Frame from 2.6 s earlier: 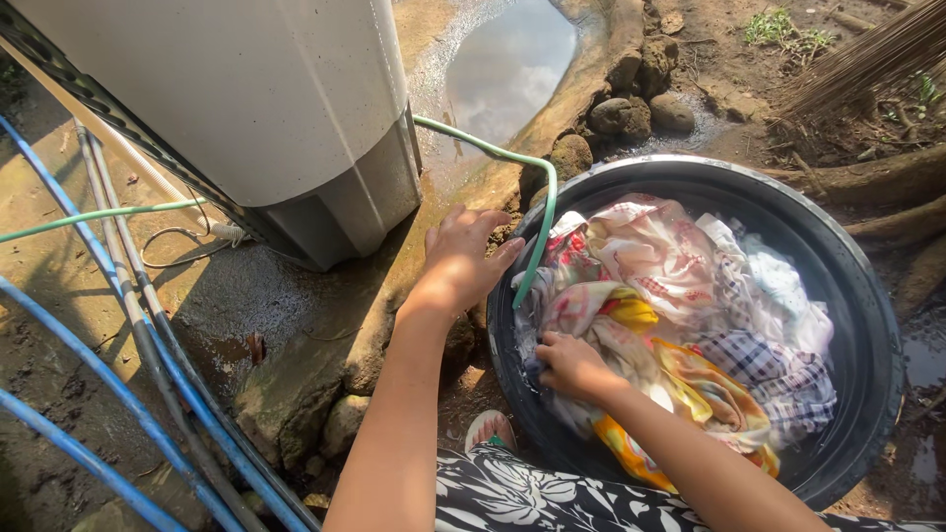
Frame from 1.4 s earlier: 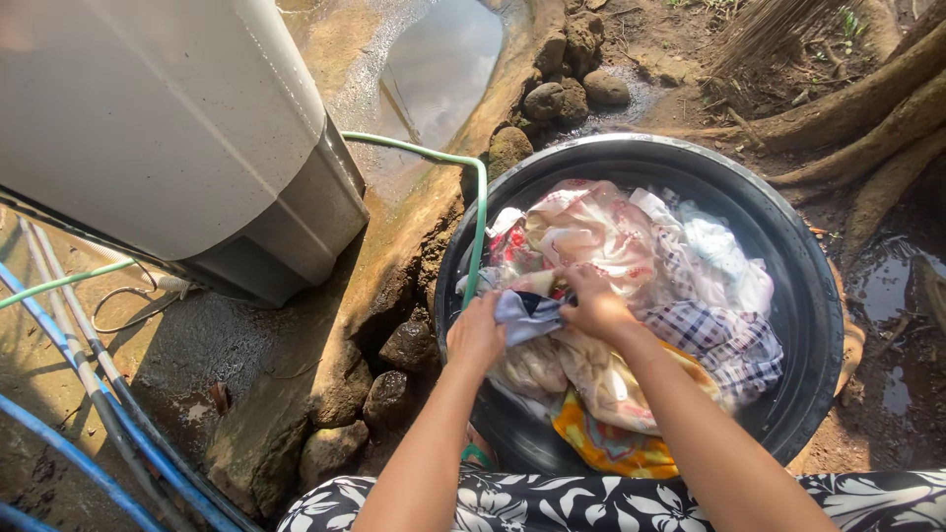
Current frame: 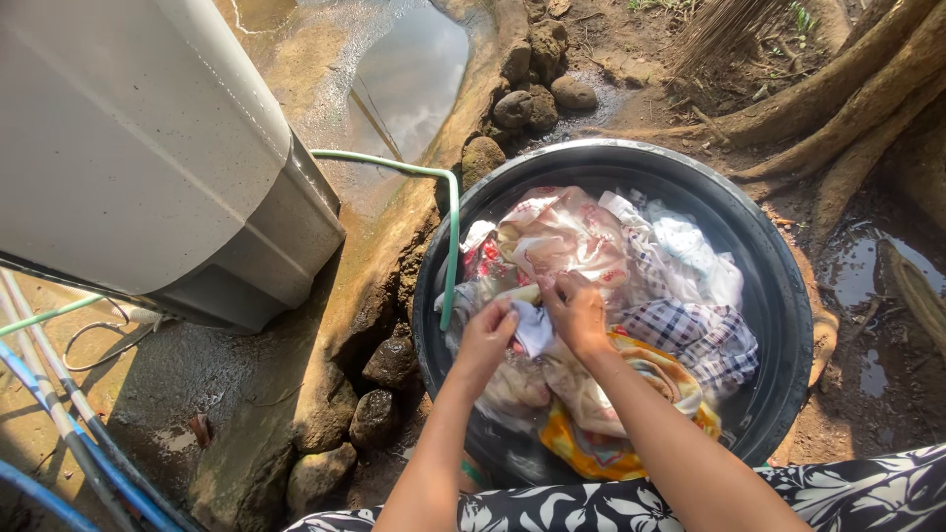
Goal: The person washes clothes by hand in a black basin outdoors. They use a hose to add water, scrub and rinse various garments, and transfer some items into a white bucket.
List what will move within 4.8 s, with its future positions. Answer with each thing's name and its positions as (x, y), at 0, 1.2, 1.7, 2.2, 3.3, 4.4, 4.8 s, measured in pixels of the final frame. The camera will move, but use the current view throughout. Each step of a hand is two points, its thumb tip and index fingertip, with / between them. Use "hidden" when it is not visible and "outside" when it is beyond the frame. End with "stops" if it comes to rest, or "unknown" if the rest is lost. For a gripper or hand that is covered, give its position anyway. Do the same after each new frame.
pale blue sock with dark heel and toe: (532, 325) (511, 339) (511, 305) (526, 331) (497, 250) (469, 229) (463, 237)
left hand: (517, 317)/(523, 321) (497, 366)/(496, 360) (486, 295)/(493, 296) (525, 339)/(523, 334) (454, 260)/(480, 268) (463, 242)/(457, 233) (462, 251)/(466, 254)
right hand: (539, 283)/(552, 292) (514, 365)/(506, 344) (535, 269)/(522, 269) (521, 276)/(527, 287) (517, 246)/(507, 223) (491, 149)/(479, 179) (459, 140)/(471, 187)

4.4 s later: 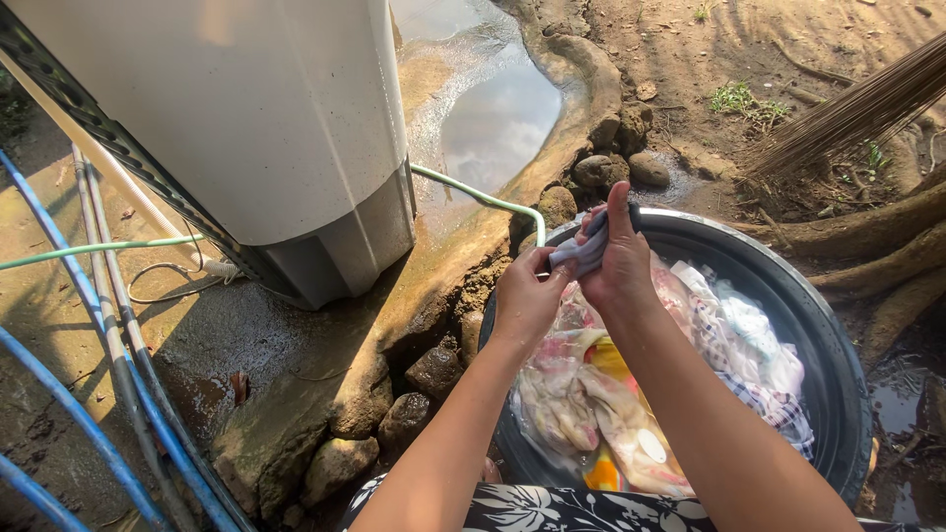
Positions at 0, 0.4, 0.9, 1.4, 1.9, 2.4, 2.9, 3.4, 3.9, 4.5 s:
pale blue sock with dark heel and toe: (582, 253) (571, 259) (525, 216) (463, 106) outside hidden hidden hidden hidden hidden
yellow, orange and cream towel: (613, 421) (613, 421) (613, 421) (613, 421) (613, 421) (613, 421) (620, 419) (676, 438) (667, 434) (666, 422)
left hand: (575, 262)/(566, 254) (565, 271)/(564, 275) (502, 224)/(508, 241) (400, 195)/(386, 189) (404, 204)/(381, 190) (458, 214)/(433, 187) (511, 261)/(491, 235) (525, 274)/(504, 248) (531, 281)/(515, 258) (545, 309)/(532, 289)
right hand: (626, 188)/(602, 212) (595, 175)/(592, 217) (550, 214)/(541, 202) (507, 88)/(494, 85) outside outside (570, 357)/(572, 344) (558, 432)/(560, 380) (577, 418)/(569, 391) (701, 328)/(697, 327)

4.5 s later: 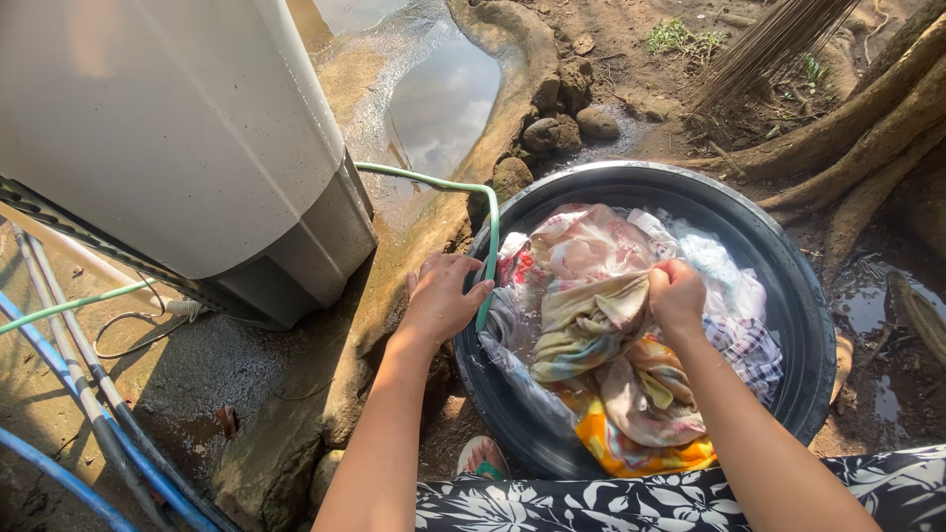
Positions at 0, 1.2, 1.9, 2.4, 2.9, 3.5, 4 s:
yellow, orange and cream towel: (628, 369) (662, 396) stops
white garment with red and green print: (514, 355) (553, 344) (509, 279) (548, 337) (563, 330) (541, 346) (538, 366)
left hand: (491, 284)/(478, 267) (541, 355)/(547, 319) (486, 242)/(495, 234) (524, 288)/(525, 305) (511, 281)/(523, 283) (518, 355)/(519, 328) (524, 360)/(519, 359)
right hand: (655, 272)/(653, 272) (554, 305)/(547, 315) (547, 313)/(535, 289) (563, 278)/(544, 290) (592, 271)/(576, 283) (561, 350)/(558, 315) (558, 381)/(553, 345)

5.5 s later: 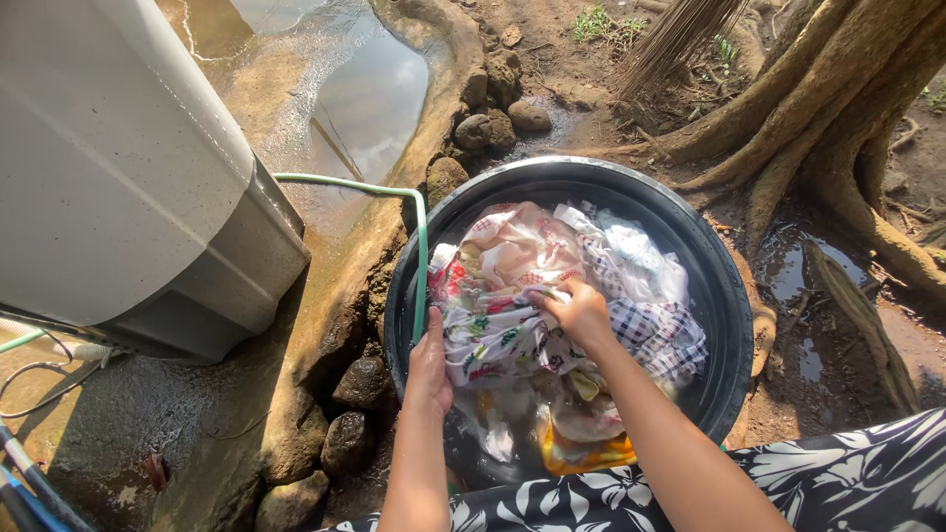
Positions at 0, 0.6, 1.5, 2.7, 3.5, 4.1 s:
white garment with red and green print: (500, 340) (499, 341) (499, 348) (495, 352) (484, 354) (490, 345)
left hand: (441, 312)/(460, 317) (476, 355)/(454, 321) (462, 332)/(463, 329) (454, 341)/(460, 331) (449, 365)/(425, 339) (444, 345)/(440, 325)
right hand: (530, 297)/(550, 288) (514, 293)/(511, 301) (500, 338)/(492, 333) (505, 292)/(510, 275) (497, 367)/(495, 344) (512, 374)/(503, 338)

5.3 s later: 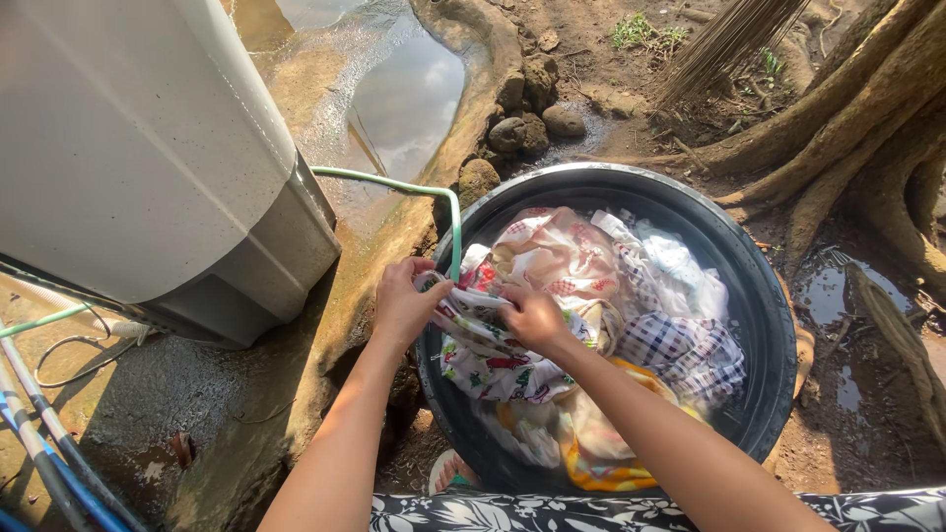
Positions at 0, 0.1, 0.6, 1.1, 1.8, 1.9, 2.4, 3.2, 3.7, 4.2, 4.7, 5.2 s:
white garment with red and green print: (495, 352) (496, 350) (508, 344) (512, 365) (516, 361) (513, 362) (513, 366) (515, 368) (524, 345) (502, 347) stops
left hand: (449, 281)/(431, 273) (463, 292)/(438, 306) (473, 331)/(455, 334) (465, 366)/(456, 335) (481, 368)/(466, 355) (489, 367)/(466, 354) (496, 368)/(472, 358) (487, 339)/(484, 319) (461, 292)/(467, 300) (446, 270)/(460, 276) (481, 294)/(463, 300) (490, 336)/(477, 331)
right hand: (501, 308)/(496, 298) (505, 306)/(497, 311) (530, 292)/(521, 296) (523, 339)/(518, 305) (518, 364)/(512, 321) (519, 359)/(512, 325) (513, 363)/(512, 335) (506, 334)/(511, 335) (546, 272)/(547, 274) (510, 316)/(511, 291) (531, 296)/(522, 303) (533, 289)/(516, 293)

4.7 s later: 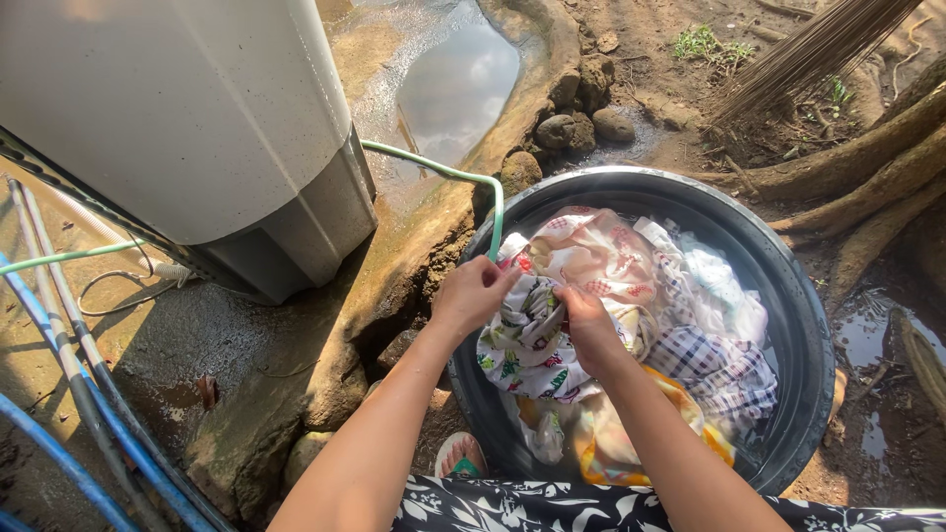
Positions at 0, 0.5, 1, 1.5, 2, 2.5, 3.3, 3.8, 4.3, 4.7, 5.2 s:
white garment with red and green print: (529, 340) (531, 344) (540, 331) (558, 344) (535, 334) (532, 343) (531, 345) (539, 355) (553, 352) (553, 351) (546, 358)
left hand: (514, 282)/(495, 286) (517, 326)/(504, 319) (498, 272)/(494, 283) (497, 290)/(486, 296) (418, 259)/(412, 267) (502, 274)/(493, 277) (493, 302)/(501, 311) (512, 315)/(500, 317) (521, 336)/(509, 339) (521, 342)/(508, 339) (490, 323)/(480, 302)
right hand: (561, 291)/(551, 297) (567, 283)/(549, 286) (580, 278)/(577, 283) (505, 332)/(515, 320) (483, 370)/(490, 363) (523, 321)/(520, 321) (568, 286)/(564, 286) (525, 325)/(523, 320) (532, 351)/(531, 345) (531, 352)/(534, 352) (543, 287)/(542, 295)

